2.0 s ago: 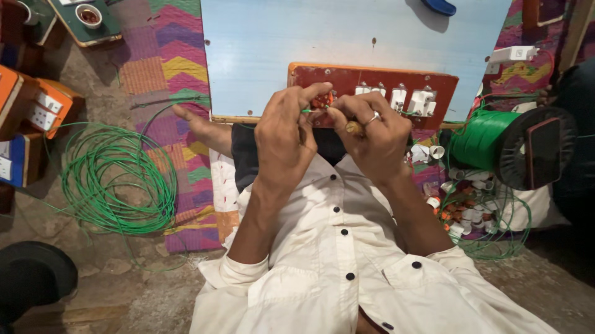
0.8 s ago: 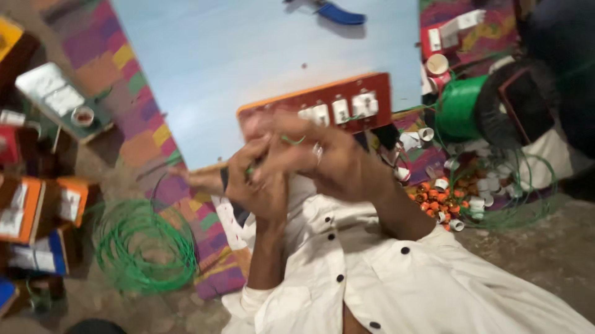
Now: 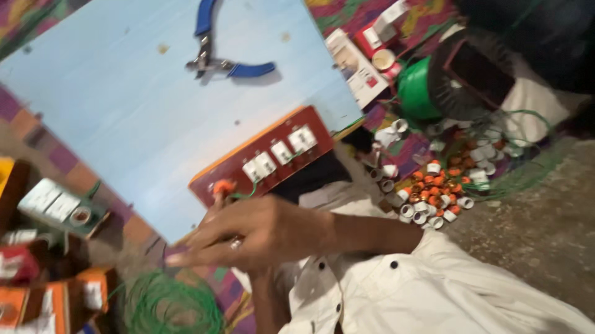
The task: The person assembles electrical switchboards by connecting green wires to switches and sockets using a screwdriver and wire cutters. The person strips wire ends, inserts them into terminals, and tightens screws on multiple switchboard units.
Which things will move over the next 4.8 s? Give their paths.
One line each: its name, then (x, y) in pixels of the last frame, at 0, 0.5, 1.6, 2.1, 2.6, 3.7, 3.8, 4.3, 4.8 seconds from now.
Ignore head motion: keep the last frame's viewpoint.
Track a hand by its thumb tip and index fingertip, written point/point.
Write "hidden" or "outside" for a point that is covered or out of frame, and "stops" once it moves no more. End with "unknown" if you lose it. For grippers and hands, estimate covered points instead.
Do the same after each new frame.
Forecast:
yellow-handled screwdriver: hidden hidden (334, 150) (338, 141) (338, 141) hidden hidden (310, 167) (213, 117)
length of green wire: (233, 240) (241, 243) (309, 171) (292, 179) (294, 179) hidden hidden hidden hidden
left hand: (235, 213)/(218, 217) (254, 205)/(239, 221) (326, 167)/(302, 161) (308, 173)/(302, 155) (311, 176)/(307, 152) (312, 156)/(306, 138) (312, 156)/(305, 141) (310, 158)/(305, 138) (310, 133)/(295, 141)
right hand: (203, 263)/(173, 265) (310, 171)/(305, 170) (329, 172)/(327, 173) (344, 158)/(346, 156) (339, 158)/(342, 158) (322, 178)/(317, 168) (324, 179)/(321, 166) (337, 177)/(339, 159) (212, 128)/(214, 102)

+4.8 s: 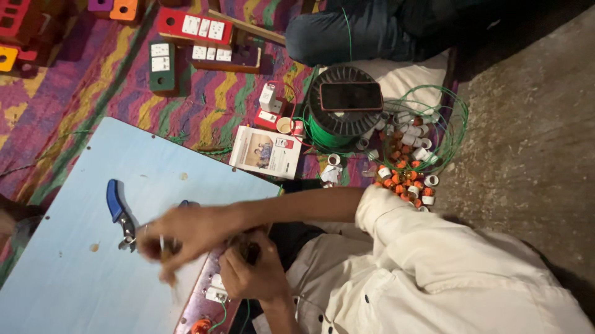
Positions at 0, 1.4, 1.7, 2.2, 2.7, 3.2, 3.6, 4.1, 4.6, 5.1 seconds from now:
yellow-handled screwdriver: (168, 264) (189, 281) stops
blue-handled wire cutters: (128, 221) (272, 265) (249, 323) (254, 325) (284, 317) (306, 307) (280, 254) (287, 242) (276, 210) (145, 232)
length of green wire: hidden (229, 297) (210, 309) (215, 308) (244, 302) (247, 294) (229, 304) (238, 273) (241, 280) (208, 307)
left hand: (246, 227)/(238, 241) outside outside outside outside (251, 320)/(238, 331) (235, 310)/outside (246, 278)/(224, 307) (249, 264)/(229, 298) (193, 320)/(213, 300)
right hand: (162, 280)/(153, 259) (273, 274)/(274, 280) outside outside (288, 321)/(264, 308) (306, 329)/(284, 311) (267, 279)/(234, 253) (279, 252)/(258, 241) (269, 249)/(258, 228) (216, 311)/(199, 299)

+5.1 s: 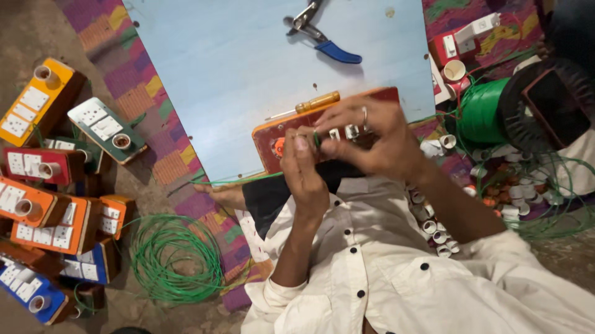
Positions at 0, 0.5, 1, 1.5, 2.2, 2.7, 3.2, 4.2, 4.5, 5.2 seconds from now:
length of green wire: (317, 141) (310, 155) (315, 153) (349, 169) (344, 181) (329, 163) (326, 174) (316, 164) (327, 166) (355, 176)
left hand: (298, 138)/(317, 140) (299, 153)/(294, 143) (310, 155)/(307, 152) (330, 187)/(329, 178) (327, 182)/(324, 176) (311, 177)/(313, 175) (307, 179)/(309, 177) (301, 181)/(307, 173) (298, 180)/(307, 172) (324, 188)/(327, 188)
right hand: (323, 150)/(320, 128) (323, 156)/(327, 149) (322, 162)/(324, 151) (383, 202)/(362, 182) (368, 192)/(362, 178) (354, 190)/(353, 186) (355, 183)/(347, 172) (347, 175)/(352, 166) (348, 191)/(343, 176) (308, 110)/(305, 103)

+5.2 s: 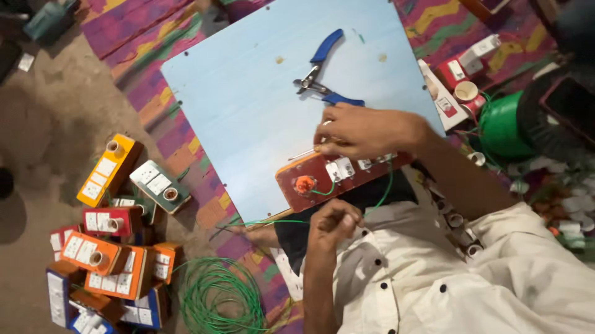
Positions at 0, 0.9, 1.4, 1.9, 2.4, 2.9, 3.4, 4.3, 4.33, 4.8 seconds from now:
yellow-handled screwdriver: (321, 148) hidden hidden hidden hidden hidden (349, 199) (331, 197) (331, 196) hidden
length of green wire: (377, 204) (303, 194) hidden hidden hidden (371, 180) (317, 189) (309, 186) stops
left hand: (348, 218)/(351, 218) (316, 181)/(290, 182) (309, 197)/(280, 192) (298, 192)/(281, 190) (291, 195)/(283, 197) (314, 230)/(309, 227) (296, 196)/(281, 184) (304, 193)/(284, 179) (304, 193)/(283, 179) (314, 187)/(286, 176)
right hand: (323, 150)/(321, 143) (313, 181)/(310, 165) (304, 225)/(289, 220) (301, 220)/(293, 218) (301, 206)/(295, 195) (341, 238)/(316, 214) (327, 195)/(323, 182) (326, 188)/(305, 175) (324, 193)/(304, 173) (308, 182)/(308, 172)

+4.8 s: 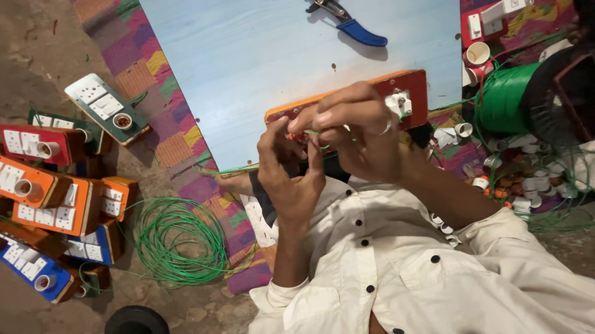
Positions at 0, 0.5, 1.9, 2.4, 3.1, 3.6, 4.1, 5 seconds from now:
yellow-handled screwdriver: hidden hidden (311, 157) (335, 138) (306, 220) (344, 181) (365, 195) (293, 98)
blue-handled wire cutters: (346, 20) (346, 20) (346, 20) (346, 20) (346, 20) (346, 20) (346, 20) outside
length of green wire: (310, 133) hidden hidden (332, 155) (324, 165) (331, 173) (357, 163) (322, 70)
left hand: (312, 138)/(282, 119) (318, 141)/(291, 114) (300, 147)/(300, 133) (322, 134)/(340, 128) (271, 173)/(261, 167) (311, 190)/(310, 178) (351, 198)/(355, 174) (340, 144)/(330, 127)
right hand: (321, 132)/(325, 119) (322, 152)/(292, 164) (307, 170)/(298, 152) (317, 153)/(347, 129) (297, 223)/(294, 220) (329, 198)/(331, 176) (365, 194)/(362, 176) (355, 29)/outside

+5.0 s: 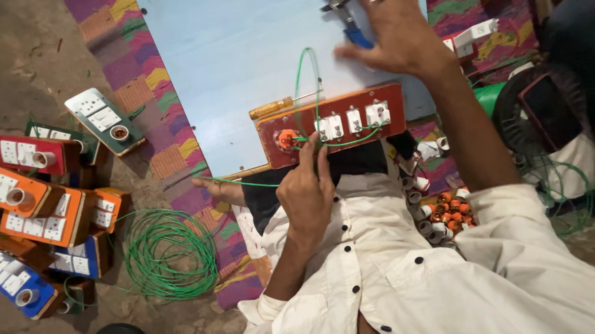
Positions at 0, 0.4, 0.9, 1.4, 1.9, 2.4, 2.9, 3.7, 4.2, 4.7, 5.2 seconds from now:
blue-handled wire cutters: (351, 20) (380, 144) (377, 160) (346, 215) (339, 137) (344, 154) (318, 187) (316, 64) (311, 43) stops
length of green wire: (308, 83) (307, 76) (313, 80) (239, 122) (302, 110) (317, 132) (292, 163) (301, 178) (301, 159) (310, 158) (303, 152)
yellow and red plastic packet: hidden hidden hidden hidden hidden hidden hidden hidden hidden (416, 175) (232, 6)
left hand: (326, 150)/(316, 135) (323, 155)/(324, 141) (321, 162)/(327, 144) (219, 121)/(223, 103) (294, 125)/(291, 125) (304, 142)/(298, 138) (307, 184)/(277, 173) (245, 171)/(255, 178) (278, 169)/(280, 165) (297, 161)/(296, 160) (276, 167)/(285, 166)
right hand: (337, 49)/outside (386, 122)/(367, 140) (360, 175)/(358, 148) (348, 222)/(340, 204) (322, 156)/(323, 116) (331, 168)/(337, 131) (332, 208)/(324, 184) (347, 120)/(361, 58) (391, 159)/(405, 157) (427, 183)/(436, 176) (255, 37)/(251, 17)

